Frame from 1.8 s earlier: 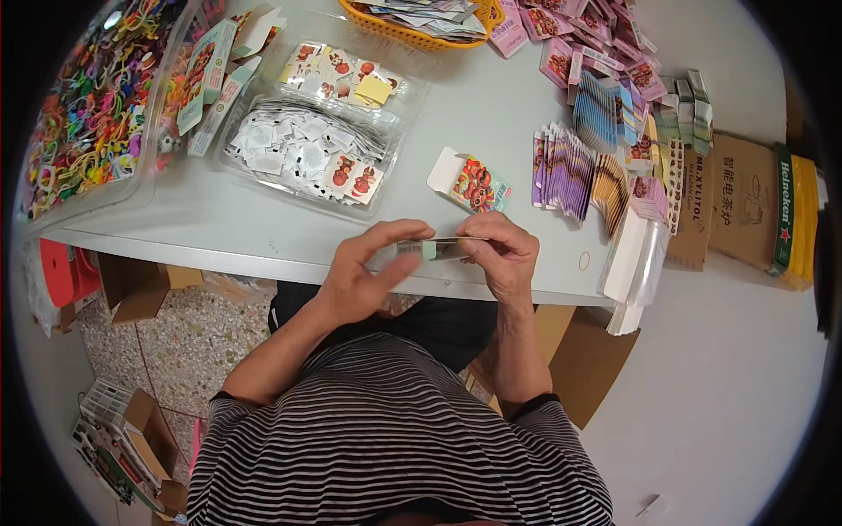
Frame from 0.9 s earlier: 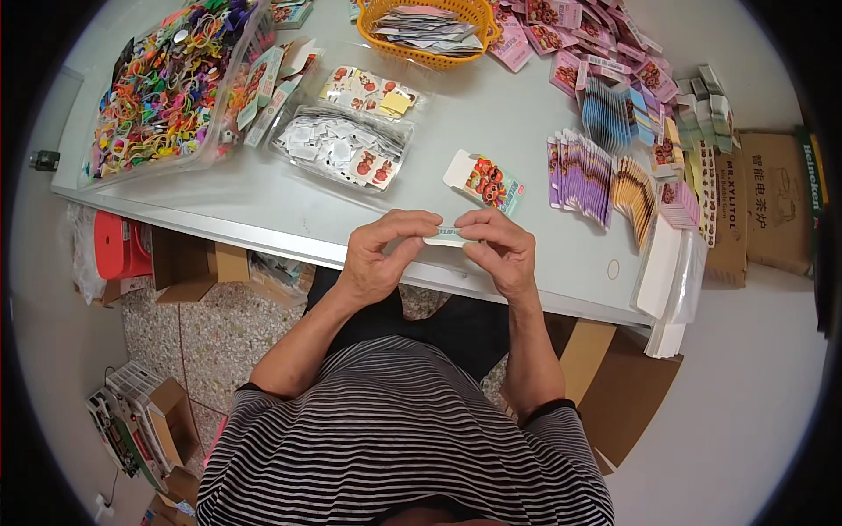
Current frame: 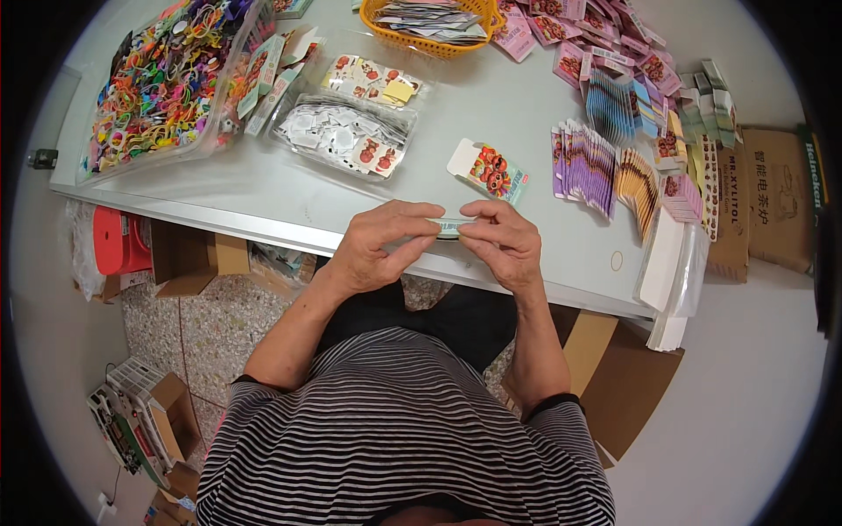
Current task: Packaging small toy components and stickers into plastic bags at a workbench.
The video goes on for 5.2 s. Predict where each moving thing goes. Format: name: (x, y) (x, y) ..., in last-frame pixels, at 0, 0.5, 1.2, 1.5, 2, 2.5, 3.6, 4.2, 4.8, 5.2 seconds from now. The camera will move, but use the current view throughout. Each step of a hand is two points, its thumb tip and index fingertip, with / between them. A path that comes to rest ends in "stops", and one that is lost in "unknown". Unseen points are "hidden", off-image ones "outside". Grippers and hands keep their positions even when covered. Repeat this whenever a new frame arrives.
mint green printed toy box: (450, 227) (451, 227) (488, 238) (616, 270) (608, 261) stops
mint green printed toy box: (493, 171) (493, 171) (493, 171) (493, 171) (493, 171) (488, 169) (427, 198) (425, 194) (433, 201) (438, 209)
red-bordered picture card: hidden hidden hidden hidden hidden hidden (410, 11) (463, 4) (455, 174) (455, 190)
left hand: (427, 241)/(435, 229) (426, 238)/(433, 224) (452, 228)/(451, 202) (422, 220)/(417, 196) (408, 219)/(407, 209) (423, 209)/(410, 192) (422, 219)/(416, 194) (422, 217)/(416, 186) (421, 224)/(424, 193) (422, 226)/(424, 198)
right hand: (467, 240)/(463, 228) (455, 242)/(455, 229) (470, 268)/(505, 239) (583, 272)/(616, 268) (533, 237)/(548, 224) (482, 198)/(511, 165) (413, 33)/(417, 26) (514, 4)/outside (492, 162)/(486, 155) (465, 173)/(462, 160)

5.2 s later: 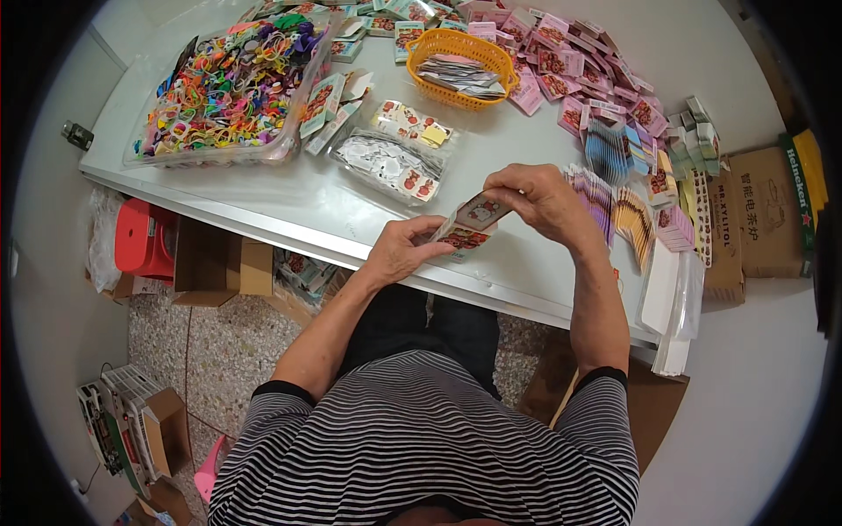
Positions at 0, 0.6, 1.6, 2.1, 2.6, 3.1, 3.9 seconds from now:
small yellow-backed sticker: (434, 134) (434, 134) (428, 132) (480, 159) hidden hidden hidden
right hand: (490, 198)/(488, 188) (447, 125)/(444, 115) (440, 135)/(434, 129) (488, 167)/(488, 148) (475, 203)/(472, 196) (427, 178)/(413, 165) (413, 164)/(406, 152)

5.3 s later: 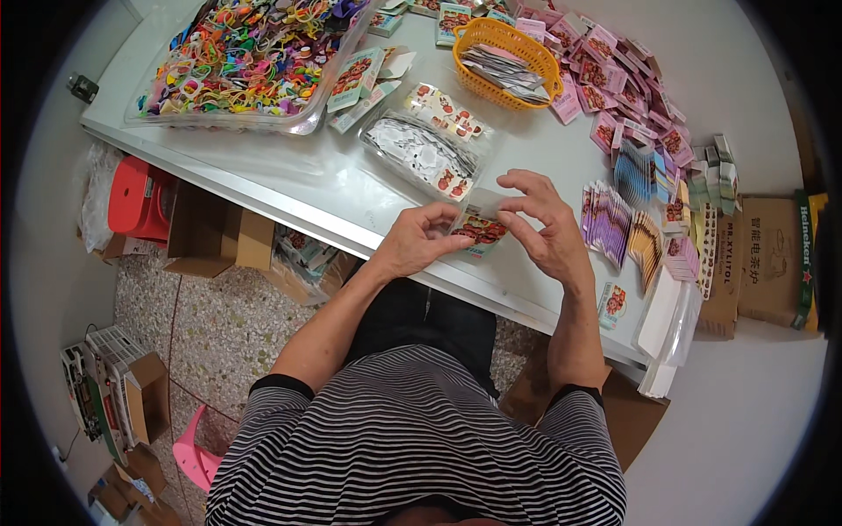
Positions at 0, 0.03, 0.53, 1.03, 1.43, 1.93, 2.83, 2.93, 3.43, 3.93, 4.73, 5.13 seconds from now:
mint green printed toy box: (480, 227) (479, 227) (488, 227) (483, 235) (485, 234) (485, 233) (487, 228) (489, 228) (452, 213) (456, 217) (510, 242) (513, 242)
pink ring toy with blue charm: hidden hidden hidden hidden hidden hidden (291, 49) (293, 37) (368, 15) (453, 179) (533, 236) (536, 238)
left hand: (466, 241)/(467, 219) (466, 241)/(467, 218) (472, 247)/(472, 224) (479, 248)/(474, 224) (479, 247)/(476, 223) (478, 248)/(478, 222) (476, 244)/(473, 221) (477, 245)/(475, 221) (443, 237)/(446, 213) (443, 239)/(444, 212) (495, 259)/(495, 237) (498, 259)/(498, 240)
right hand: (507, 216)/(505, 205) (507, 213)/(504, 202) (365, 73)/(360, 58) (314, 53)/(309, 52) (286, 38)/(294, 48) (301, 66)/(307, 60) (284, 45)/(292, 52) (285, 27)/(289, 36) (382, 3)/(388, 15) (487, 188)/(483, 177) (550, 229)/(548, 213) (561, 245)/(566, 219)

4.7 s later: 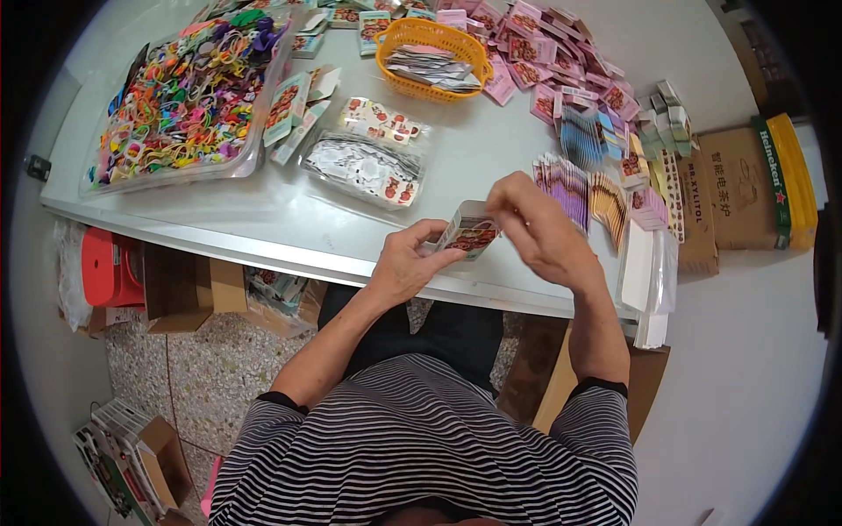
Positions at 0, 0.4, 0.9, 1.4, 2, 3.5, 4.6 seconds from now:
mint green printed toy box: (470, 233) (475, 230) (468, 233) (478, 239) (482, 237) (491, 220) (619, 268)
left hand: (458, 253)/(454, 232) (462, 252)/(457, 233) (455, 254)/(451, 231) (453, 256)/(459, 228) (454, 243)/(462, 231) (463, 224)/(472, 212) (460, 225)/(449, 196)
right hand: (503, 213)/(498, 198) (519, 225)/(517, 200) (490, 260)/(485, 242) (489, 241)/(480, 226) (491, 247)/(488, 239) (489, 230)/(488, 218) (590, 273)/(619, 269)

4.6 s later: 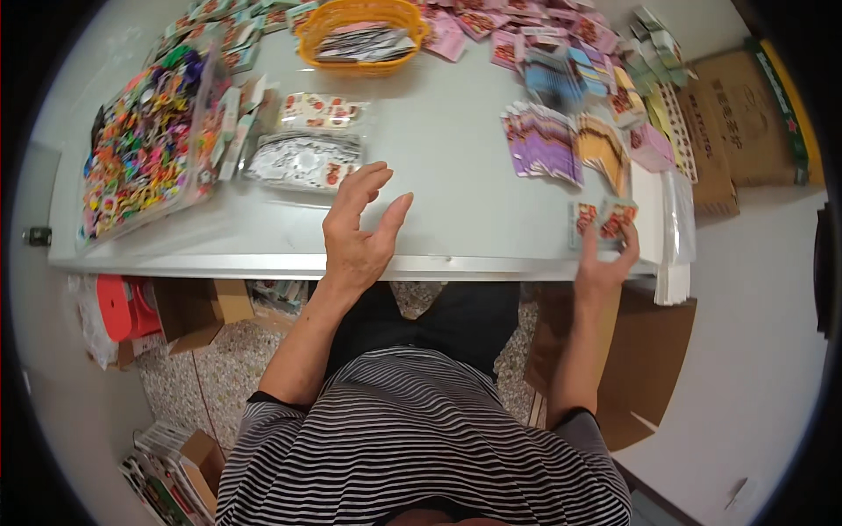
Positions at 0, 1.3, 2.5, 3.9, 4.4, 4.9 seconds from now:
mint green printed toy box: (616, 220) (577, 229) stops
mint green printed toy box: (226, 113) (210, 124) (277, 196) (300, 216) (305, 213) (310, 213)
small sticker: hidden hidden hidden hidden (343, 114) (327, 192)
left hand: (406, 201)/(389, 173) (230, 151)/(222, 145) (293, 209)/(282, 186) (312, 234)/(305, 212) (316, 231)/(309, 208) (320, 234)/(313, 210)
right hand: (585, 229)/(618, 220) (436, 218)/(436, 209) (355, 57)/(357, 46) (370, 105)/(363, 90) (351, 108)/(359, 104) (332, 196)/(329, 187)

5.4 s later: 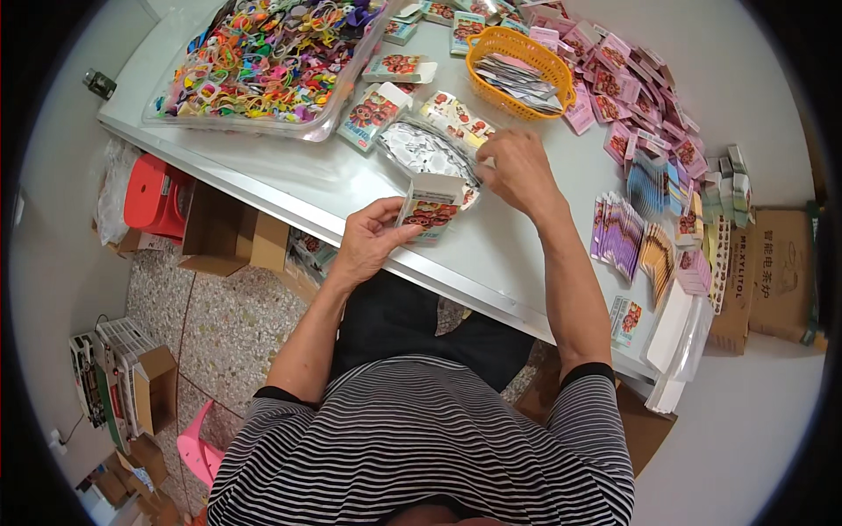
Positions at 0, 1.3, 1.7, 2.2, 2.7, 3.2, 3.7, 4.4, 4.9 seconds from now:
mint green printed toy box: (429, 210) (429, 211) (429, 209) (430, 208) (431, 209) (431, 209) (431, 209) (432, 217) (485, 230)
small white sachet: (479, 162) (482, 163) (487, 162) (488, 152) (493, 161) (488, 161) (480, 169) (490, 185) (532, 214)
left hand: (415, 229)/(414, 202) (414, 227)/(413, 200) (414, 227)/(413, 200) (414, 226)/(414, 200) (415, 224)/(414, 198) (415, 225)/(414, 198) (415, 225)/(414, 198) (417, 231)/(416, 204) (468, 247)/(467, 222)
right hand: (486, 168)/(488, 162) (492, 168)/(494, 164) (502, 164)/(499, 161) (504, 156)/(497, 151) (511, 156)/(504, 163) (499, 150)/(504, 157) (487, 157)/(494, 161) (509, 186)/(500, 185) (550, 215)/(541, 215)

